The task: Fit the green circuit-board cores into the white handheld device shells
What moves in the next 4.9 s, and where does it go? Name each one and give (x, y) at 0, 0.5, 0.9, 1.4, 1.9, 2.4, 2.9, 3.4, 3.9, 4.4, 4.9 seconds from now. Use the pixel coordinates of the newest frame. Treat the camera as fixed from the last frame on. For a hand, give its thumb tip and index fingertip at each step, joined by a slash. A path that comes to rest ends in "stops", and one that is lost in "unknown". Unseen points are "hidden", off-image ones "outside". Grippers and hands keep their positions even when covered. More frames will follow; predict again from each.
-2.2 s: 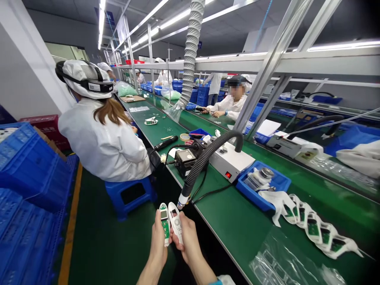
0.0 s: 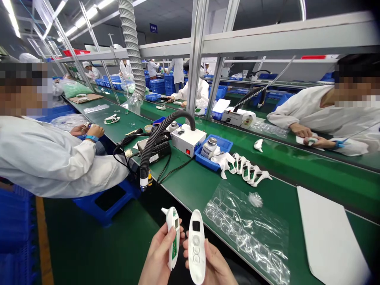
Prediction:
white device shell with green circuit board: (173, 237) (189, 238) (236, 245) (369, 283) outside outside outside outside outside (377, 252) (365, 251)
white front cover with buttons: (197, 246) (201, 246) (248, 252) outside outside outside outside outside outside outside (378, 254)
left hand: (177, 226)/(178, 220) (190, 234)/(188, 223) (212, 241)/(208, 229) unknown
right hand: (203, 239)/(189, 238) (199, 250)/(190, 233) (209, 258)/(199, 239) unknown

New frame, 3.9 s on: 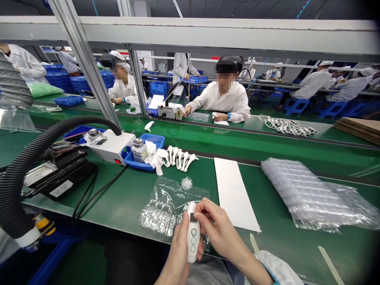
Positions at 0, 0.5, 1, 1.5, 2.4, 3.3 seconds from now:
white device shell with green circuit board: (193, 232) (186, 231) (175, 238) (176, 200) (132, 128) (132, 128)
white front cover with buttons: (194, 234) (190, 234) (176, 239) (178, 201) (134, 127) (134, 127)
white device shell with green circuit board: (191, 162) (191, 162) (191, 162) (191, 162) (188, 161) (157, 222)
left hand: (187, 211)/(201, 232) (193, 217)/(199, 230) (184, 219)/(195, 231) (173, 206)/(175, 197) (138, 194)/(140, 192) (159, 218)/(163, 210)
right hand: (197, 211)/(198, 221) (195, 214)/(195, 219) (187, 213)/(182, 212) (190, 201)/(186, 194) (191, 159)/(195, 163) (162, 231)/(168, 236)

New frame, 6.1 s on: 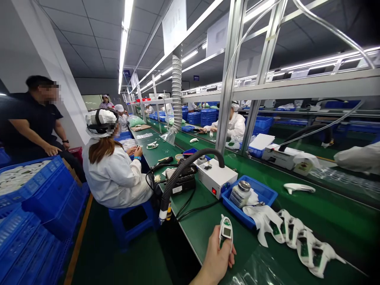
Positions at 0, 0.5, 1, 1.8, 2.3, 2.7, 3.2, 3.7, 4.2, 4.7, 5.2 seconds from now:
white device shell with green circuit board: (226, 235) outside outside outside outside (227, 282) (208, 240) (146, 248) (151, 226) (149, 226) (150, 242)
white wiping cloth: (262, 218) (262, 218) (262, 218) (262, 218) (262, 218) (262, 214) (272, 226) (166, 264) (160, 245) (160, 257) (162, 272)
left hand: (231, 235)/(230, 234) outside outside outside outside (237, 276)/(237, 280) (226, 246)/(222, 239) (158, 240)/(157, 241) (159, 221)/(160, 223) (159, 219)/(160, 224) (161, 232)/(160, 238)

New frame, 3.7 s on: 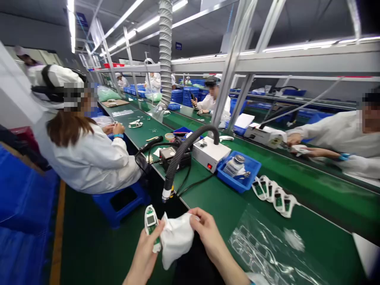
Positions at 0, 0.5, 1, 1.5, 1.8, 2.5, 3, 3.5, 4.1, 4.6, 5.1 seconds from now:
white device shell with green circuit board: (153, 228) (151, 207) (149, 207) (154, 221) (168, 230) (213, 217) (207, 219) (203, 221) (206, 226) (216, 248) hidden
white wiping cloth: (176, 237) (162, 221) (163, 232) (170, 244) (192, 250) (257, 181) (242, 159) (240, 158) (240, 159) (224, 230) (242, 245)
left hand: (165, 219)/(163, 219) (159, 200)/(160, 202) (159, 199)/(161, 203) (164, 210)/(164, 216) (182, 224)/(177, 231) (223, 212)/(226, 225) (203, 203)/(212, 215) (199, 204)/(208, 216) (200, 209)/(212, 217) (209, 223)/(227, 248) unknown
right hand: (187, 214)/(188, 217) (167, 210)/(168, 212) (161, 221)/(164, 221) (169, 232)/(169, 229) (200, 240)/(201, 255) (249, 167)/(246, 174) (236, 157)/(239, 156) (239, 155)/(237, 156) (238, 156)/(239, 159) (224, 226)/(222, 234) (230, 237)/(231, 248)

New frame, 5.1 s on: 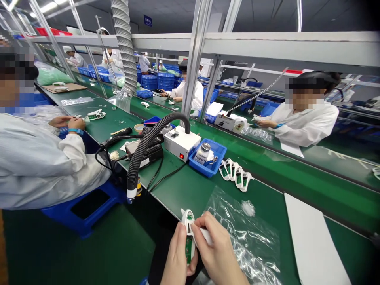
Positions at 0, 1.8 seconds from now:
white wiping cloth: (204, 235) (217, 241)
right hand: (195, 227)/(196, 237) (206, 230)/(215, 243)

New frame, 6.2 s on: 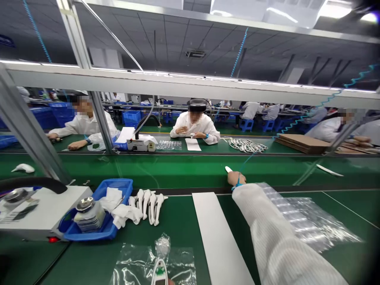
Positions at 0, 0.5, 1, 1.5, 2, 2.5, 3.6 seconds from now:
white front cover with buttons: hidden (186, 204) outside outside outside outside outside

